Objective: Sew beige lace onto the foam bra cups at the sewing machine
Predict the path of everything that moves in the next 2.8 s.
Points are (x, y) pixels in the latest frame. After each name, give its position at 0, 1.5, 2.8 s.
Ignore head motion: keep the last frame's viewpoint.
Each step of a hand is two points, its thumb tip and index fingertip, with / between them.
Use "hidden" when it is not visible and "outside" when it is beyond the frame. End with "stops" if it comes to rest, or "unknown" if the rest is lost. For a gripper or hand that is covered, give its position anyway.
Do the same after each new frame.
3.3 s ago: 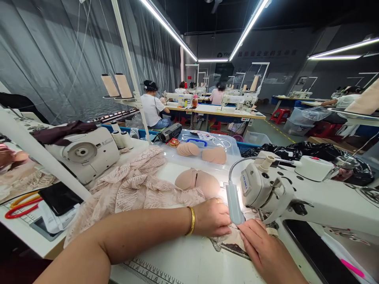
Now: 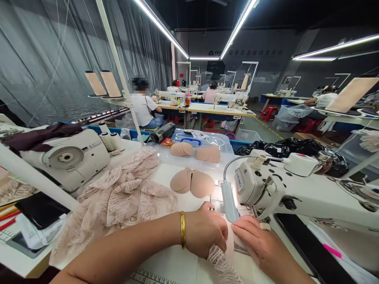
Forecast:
beige foam bra cup with lace: (227, 248) (229, 235) (232, 226)
left hand: (217, 255)/(215, 255) (214, 232)/(209, 234) (225, 224)/(222, 227)
right hand: (245, 235)/(230, 230) (249, 233)/(235, 226) (248, 227)/(240, 219)

